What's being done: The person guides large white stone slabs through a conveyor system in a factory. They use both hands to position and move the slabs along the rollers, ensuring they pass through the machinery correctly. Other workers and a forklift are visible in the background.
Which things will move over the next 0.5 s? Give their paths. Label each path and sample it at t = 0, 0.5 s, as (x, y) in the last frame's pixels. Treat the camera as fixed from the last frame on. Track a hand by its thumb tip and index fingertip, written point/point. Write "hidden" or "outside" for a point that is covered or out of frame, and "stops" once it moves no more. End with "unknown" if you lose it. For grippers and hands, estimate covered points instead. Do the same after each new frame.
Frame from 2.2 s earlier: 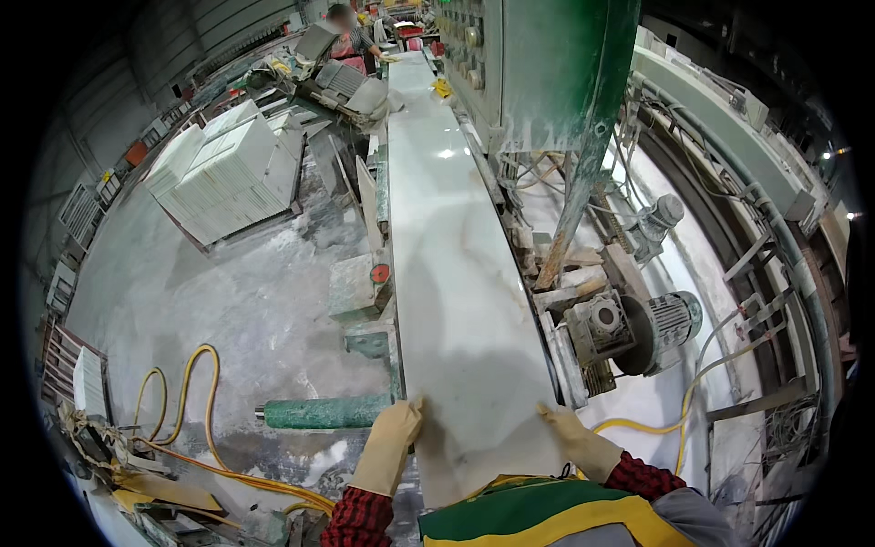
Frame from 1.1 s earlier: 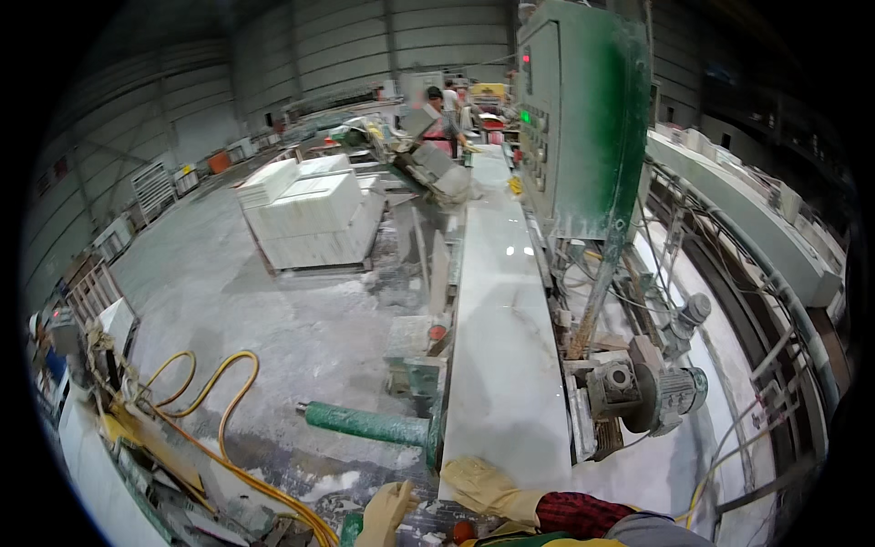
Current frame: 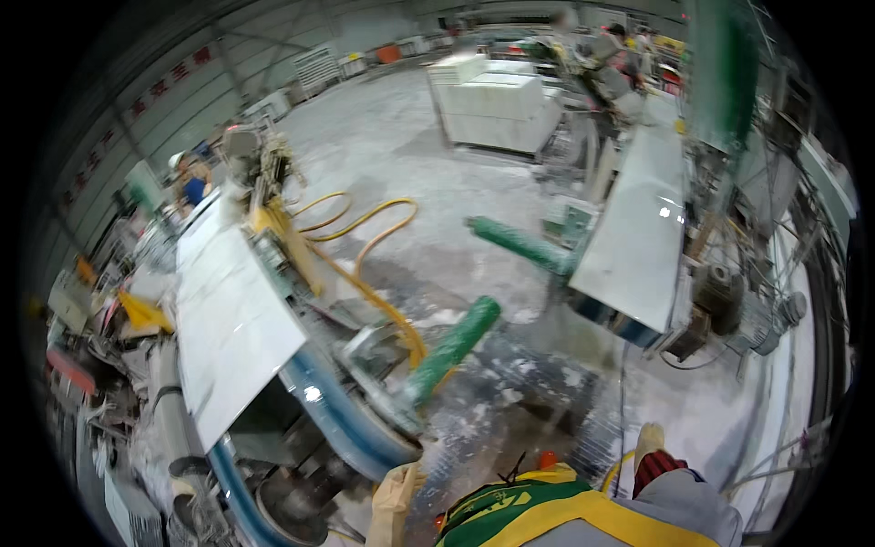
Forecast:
left hand: (415, 465)/(418, 465) (311, 536)/(319, 534)
right hand: (645, 421)/(644, 420) (371, 403)/(364, 387)

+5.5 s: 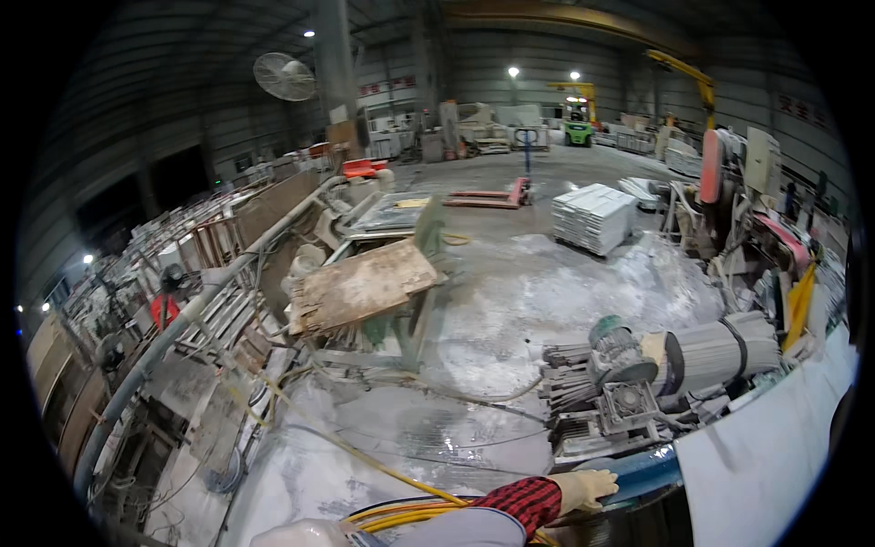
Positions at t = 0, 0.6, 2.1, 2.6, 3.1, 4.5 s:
left hand: (594, 510)/(615, 489) (617, 495)/(638, 476) (642, 489)/(655, 472) (641, 490)/(654, 471) (638, 489)/(652, 471) (633, 488)/(646, 473)

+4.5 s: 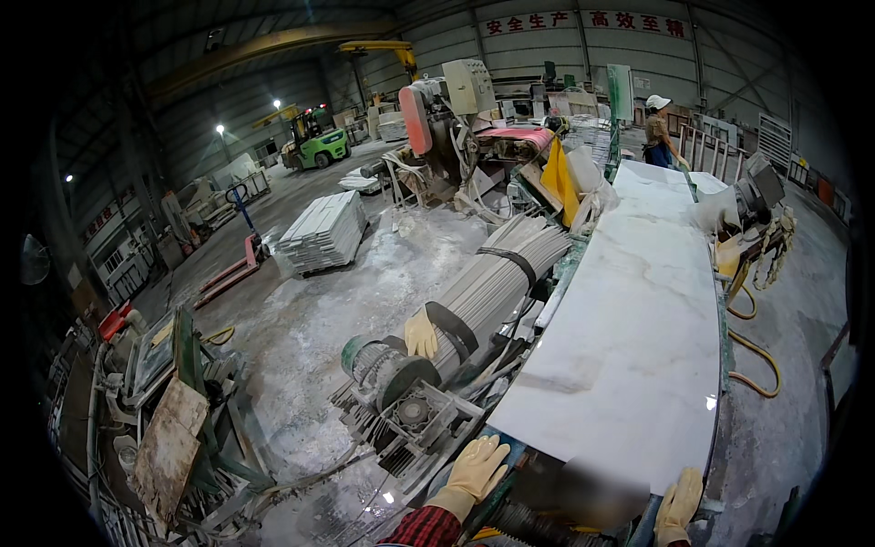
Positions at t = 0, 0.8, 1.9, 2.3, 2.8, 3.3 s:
left hand: (506, 465)/(506, 446) (503, 468)/(504, 450) (500, 473)/(500, 455) (499, 475)/(498, 456) (497, 478)/(497, 459) (494, 480)/(493, 462)

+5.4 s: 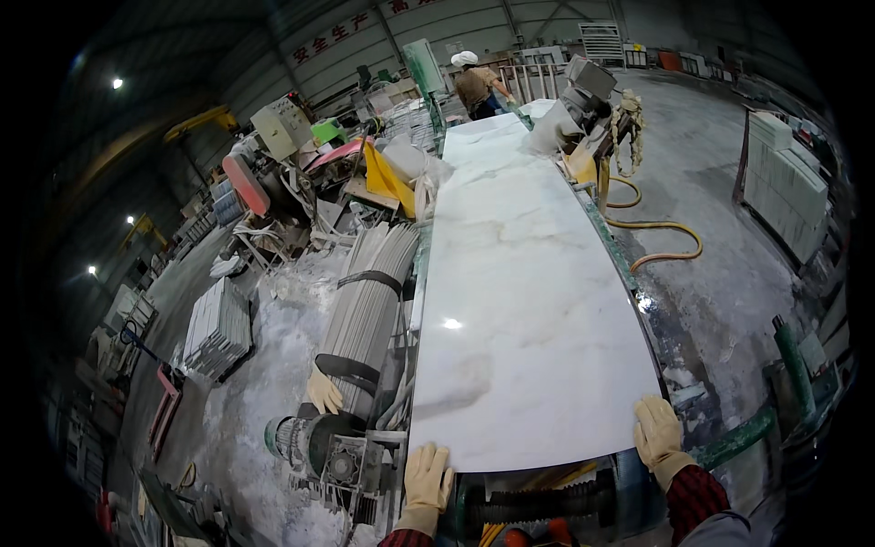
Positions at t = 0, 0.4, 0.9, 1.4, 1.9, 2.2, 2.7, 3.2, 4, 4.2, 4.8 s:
left hand: (451, 471)/(445, 452) (452, 472)/(445, 452) (453, 473)/(446, 454) (454, 474)/(446, 457) (455, 475)/(445, 458) (455, 476)/(446, 460) (455, 478)/(445, 461) (456, 479)/(447, 462) (457, 484)/(446, 466) stops

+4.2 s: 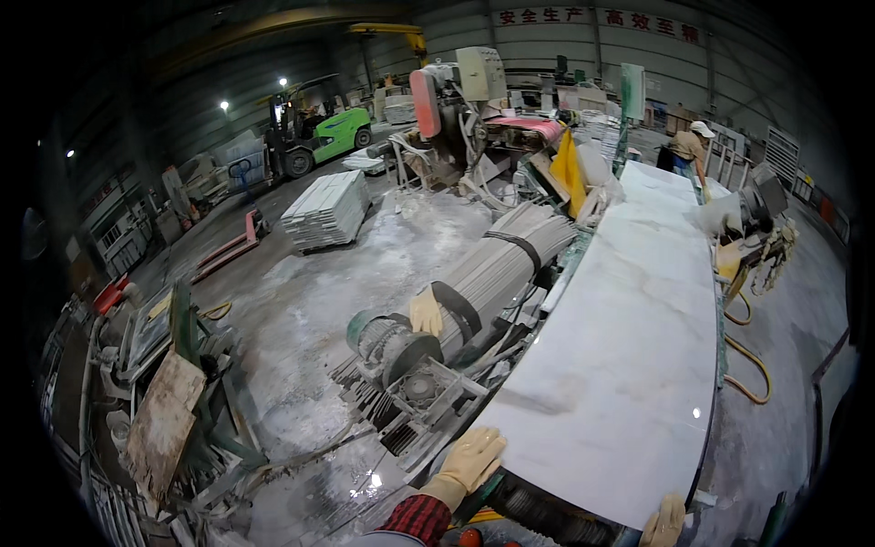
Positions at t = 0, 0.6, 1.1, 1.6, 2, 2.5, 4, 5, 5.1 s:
white marble slab: (585, 455) (585, 455) (585, 455) (585, 443) (579, 454) (586, 468) outside hidden hidden
left hand: (499, 460)/(504, 440) (499, 462)/(503, 443) (498, 465)/(502, 446) (484, 463)/(487, 442) (494, 471)/(505, 451) (494, 481)/(508, 463) outside unknown
right hand: (656, 514)/(667, 496) (657, 516)/(667, 499) (657, 520)/(671, 505) (634, 518)/(647, 504) (546, 534)/(546, 511) (544, 499)/(540, 496) unknown

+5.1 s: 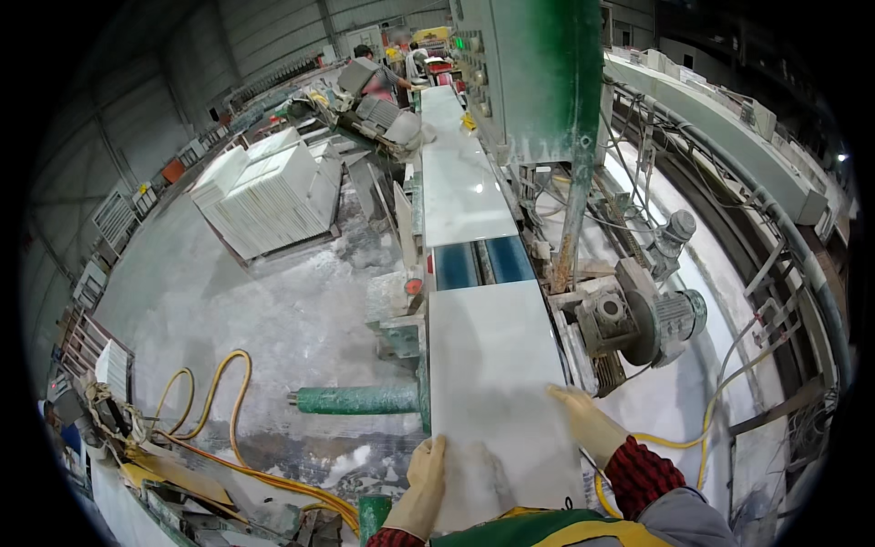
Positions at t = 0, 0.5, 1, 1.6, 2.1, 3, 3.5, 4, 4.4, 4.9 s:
white marble slab: (499, 398) (495, 341) (493, 327) (492, 323) (494, 312) (524, 254) (509, 270) (507, 312) (496, 307) (481, 317)
left hand: (442, 437)/(443, 444) (450, 444)/(450, 440) (446, 436)/(453, 444) (447, 424)/(454, 430) (443, 419)/(449, 426) (503, 392)/(509, 372) (490, 392)/(494, 377) (362, 486)/(349, 473) outside outside
right hand: (554, 414)/(554, 395) (561, 438)/(555, 439) (560, 445)/(543, 444) (566, 428)/(541, 438) (552, 439)/(533, 439) (553, 404)/(542, 407) (541, 411)/(531, 418) (515, 411)/(508, 391) (516, 404)/(500, 383) (522, 442)/(518, 420)

